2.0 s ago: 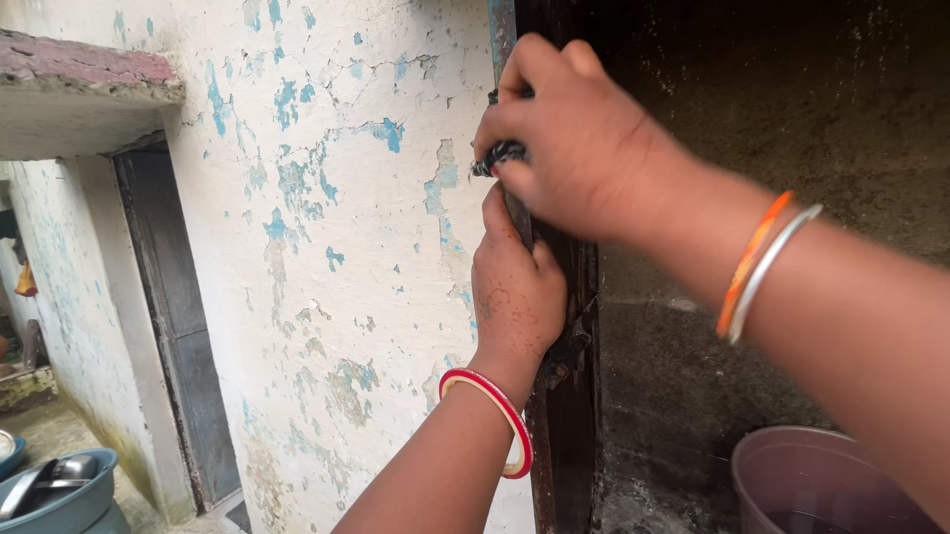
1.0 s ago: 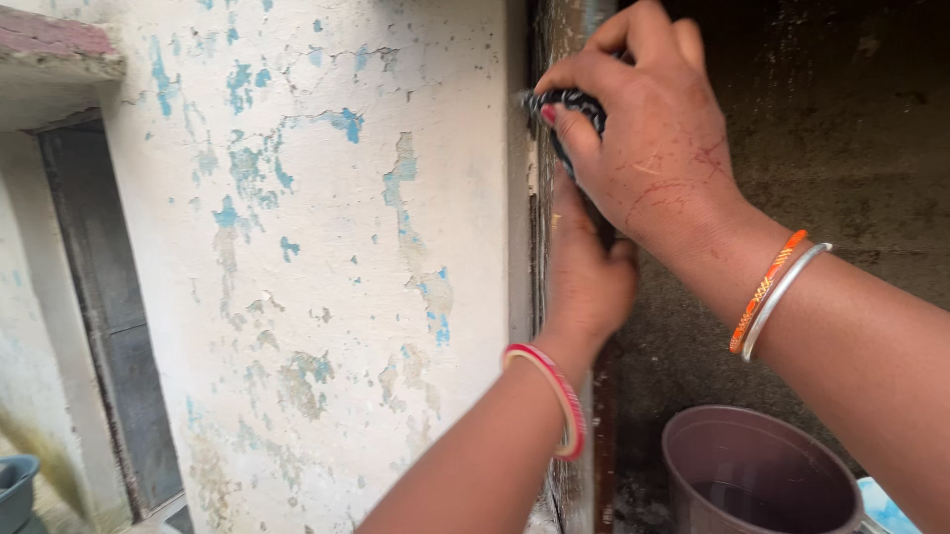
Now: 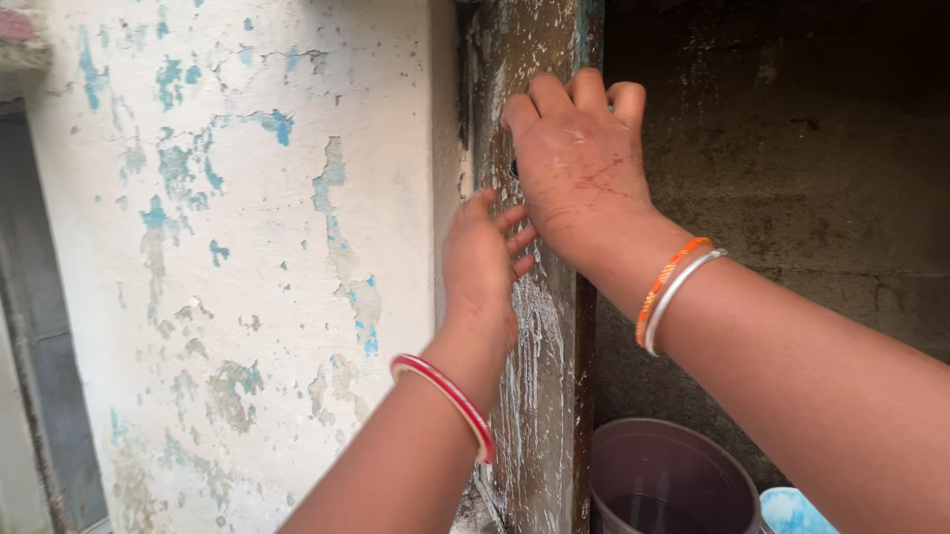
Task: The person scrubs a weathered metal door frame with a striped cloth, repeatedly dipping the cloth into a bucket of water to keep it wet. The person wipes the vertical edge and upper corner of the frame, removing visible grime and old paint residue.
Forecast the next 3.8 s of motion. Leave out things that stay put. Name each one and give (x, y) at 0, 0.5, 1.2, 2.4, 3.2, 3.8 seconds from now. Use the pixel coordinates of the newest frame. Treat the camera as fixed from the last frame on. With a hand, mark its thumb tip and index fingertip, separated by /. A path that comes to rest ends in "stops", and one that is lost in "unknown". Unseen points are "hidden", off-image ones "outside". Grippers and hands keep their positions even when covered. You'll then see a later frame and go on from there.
black and white striped cloth: (517, 168) (510, 217) (525, 204) (534, 79) (530, 191) (533, 201)
paint-splattered brown metal door: (531, 289) (537, 285) (518, 261) (525, 251) (524, 255) (528, 259)
left hand: (479, 197)/(500, 191) (456, 154)/(487, 163) (543, 212)/(539, 184) (546, 79)/(527, 63) (537, 187)/(528, 171) (538, 198)/(536, 186)
right hand: (536, 159)/(514, 117) (511, 173)/(466, 103) (587, 78)/(606, 111) (576, 77)/(602, 102) (585, 77)/(608, 109) (586, 78)/(607, 105)

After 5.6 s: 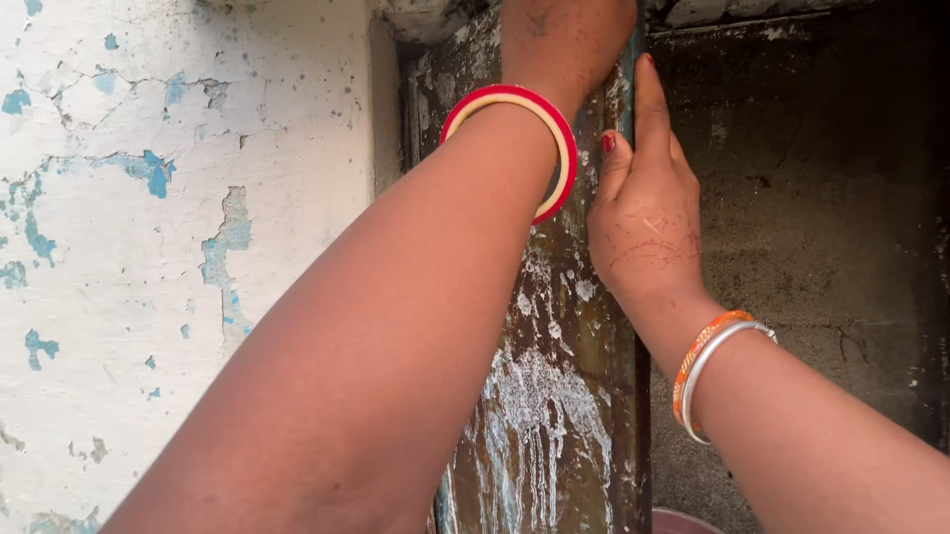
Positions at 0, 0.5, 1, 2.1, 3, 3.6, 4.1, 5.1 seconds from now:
black and white striped cloth: hidden hidden hidden (583, 59) (568, 33) (547, 76) (527, 72) (528, 124)
paint-splattered brown metal door: (534, 334) (538, 329) (540, 335) (536, 290) (540, 313) (531, 316) stops

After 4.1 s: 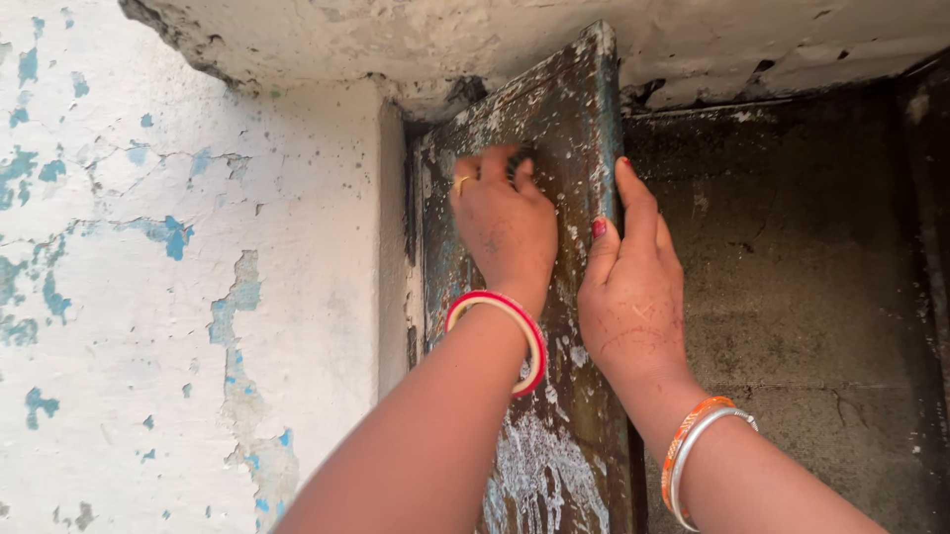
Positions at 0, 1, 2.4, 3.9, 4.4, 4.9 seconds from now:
black and white striped cloth: (518, 163) (519, 210) (546, 251) (558, 284) (554, 198) (555, 251)
left hand: (520, 166)/(513, 152) (527, 217)/(524, 196) (550, 253)/(546, 226) (569, 282)/(564, 266) (576, 189)/(565, 170) (577, 244)/(574, 231)
right hand: (605, 225)/(628, 161) (600, 226)/(625, 168) (600, 222)/(621, 177) (635, 221)/(618, 257) stops

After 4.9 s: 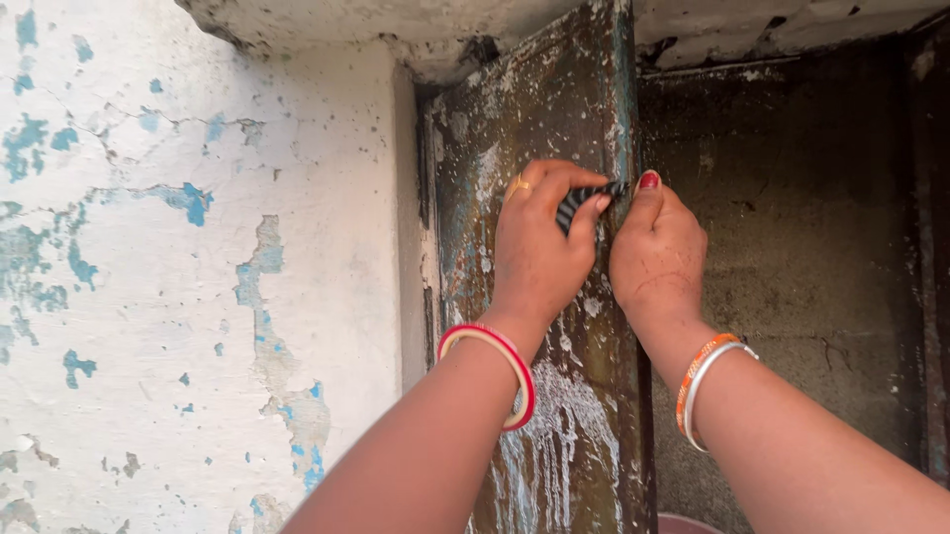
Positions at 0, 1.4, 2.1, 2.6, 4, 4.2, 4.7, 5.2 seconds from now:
black and white striped cloth: (580, 203) (583, 211) (531, 298) (561, 331) (567, 303) (572, 324) (567, 299) (569, 298)
left hand: (601, 197)/(598, 184) (593, 209)/(591, 197) (545, 285)/(540, 280) (574, 319)/(566, 308) (566, 327)/(572, 316) (568, 344)/(577, 336) (567, 311)/(570, 302) (569, 315)/(578, 304)
right hand: (651, 176)/(635, 216) (650, 180)/(634, 221) (648, 177)/(634, 224) (619, 180)/(630, 228) stops

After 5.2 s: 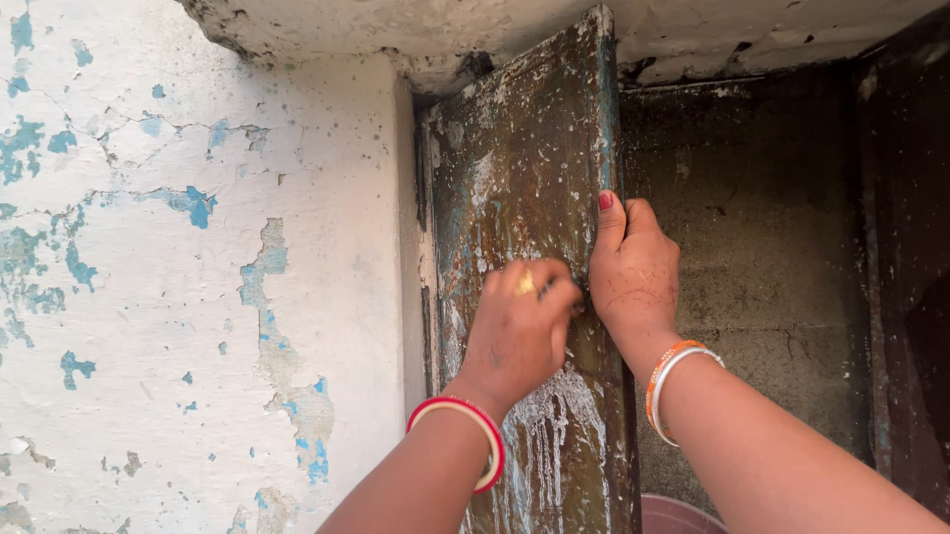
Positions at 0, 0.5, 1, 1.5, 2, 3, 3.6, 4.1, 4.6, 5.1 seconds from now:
black and white striped cloth: (564, 294) (559, 277) (556, 293) (569, 312) (565, 323) (560, 204) (533, 205) (521, 213) (549, 239) (591, 219)
paint-splattered brown metal door: (528, 344) (532, 344) (534, 346) (532, 348) (532, 342) (541, 334) (540, 330) stops
left hand: (564, 309)/(572, 299) (558, 287)/(567, 274) (558, 300)/(565, 290) (571, 315)/(575, 305) (580, 315)/(580, 306) (581, 191)/(572, 184) (542, 187)/(529, 186) (526, 203)/(514, 200) (561, 226)/(549, 222) (642, 220)/(588, 197)
right hand: (606, 195)/(614, 233) (607, 193)/(612, 232) (616, 201)/(606, 231) (629, 202)/(610, 223) (629, 203)/(608, 225) (634, 206)/(619, 245) (626, 202)/(610, 233) (632, 201)/(617, 240) (633, 204)/(617, 234) (650, 217)/(620, 227)

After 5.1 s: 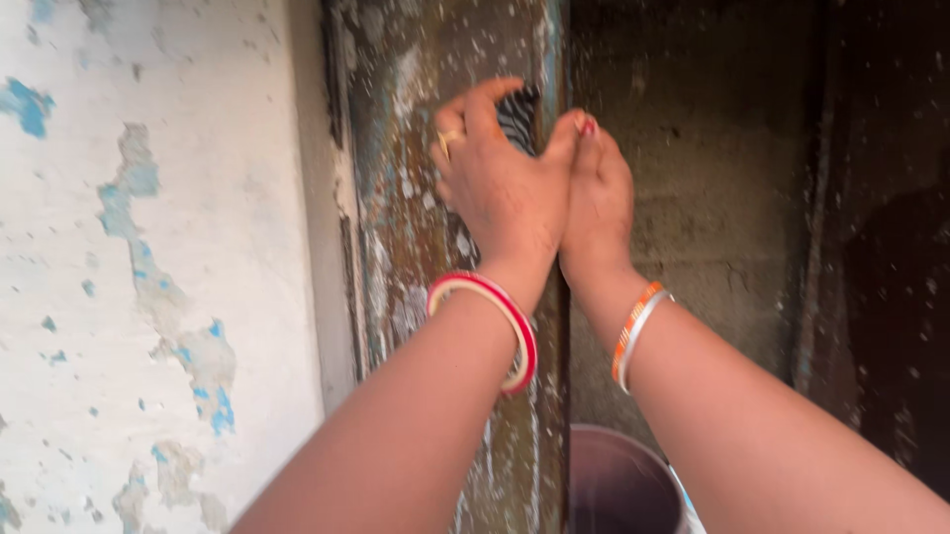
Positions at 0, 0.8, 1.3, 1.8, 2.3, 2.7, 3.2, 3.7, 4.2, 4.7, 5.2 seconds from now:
black and white striped cloth: (517, 119) (545, 274) (595, 305) (577, 325) (593, 340) (585, 339) (584, 340) (587, 337) (588, 341) (590, 331) (605, 531)
paint-splattered brown metal door: (463, 252) (461, 337) (467, 326) (464, 324) (473, 329) (468, 323) stops
mauve plastic bucket: (616, 490) (616, 490) (616, 490) (616, 490) (616, 490) (616, 490) outside outside outside outside outside
small white tub with blue interior: (689, 512) (689, 512) (689, 512) (689, 512) outside stops
left hand: (577, 121)/(513, 89) (600, 324)/(615, 324) (620, 387)/(620, 382) (607, 403)/(600, 396) (630, 419)/(629, 419) (622, 419)/(613, 417) (619, 419)/(610, 411) (623, 414)/(615, 408) (627, 418)/(619, 415) (640, 405)/(631, 397) (640, 412)/(635, 406)
right hand: (589, 120)/(556, 135) (604, 387)/(612, 336) (672, 473)/(672, 424) outside/(717, 510) (774, 530)/(750, 523) (676, 467)/(670, 456) (673, 481)/(662, 463) (696, 483)/(684, 462) (708, 479)/(698, 462) (657, 442)/(652, 433) (648, 428)/(624, 428)

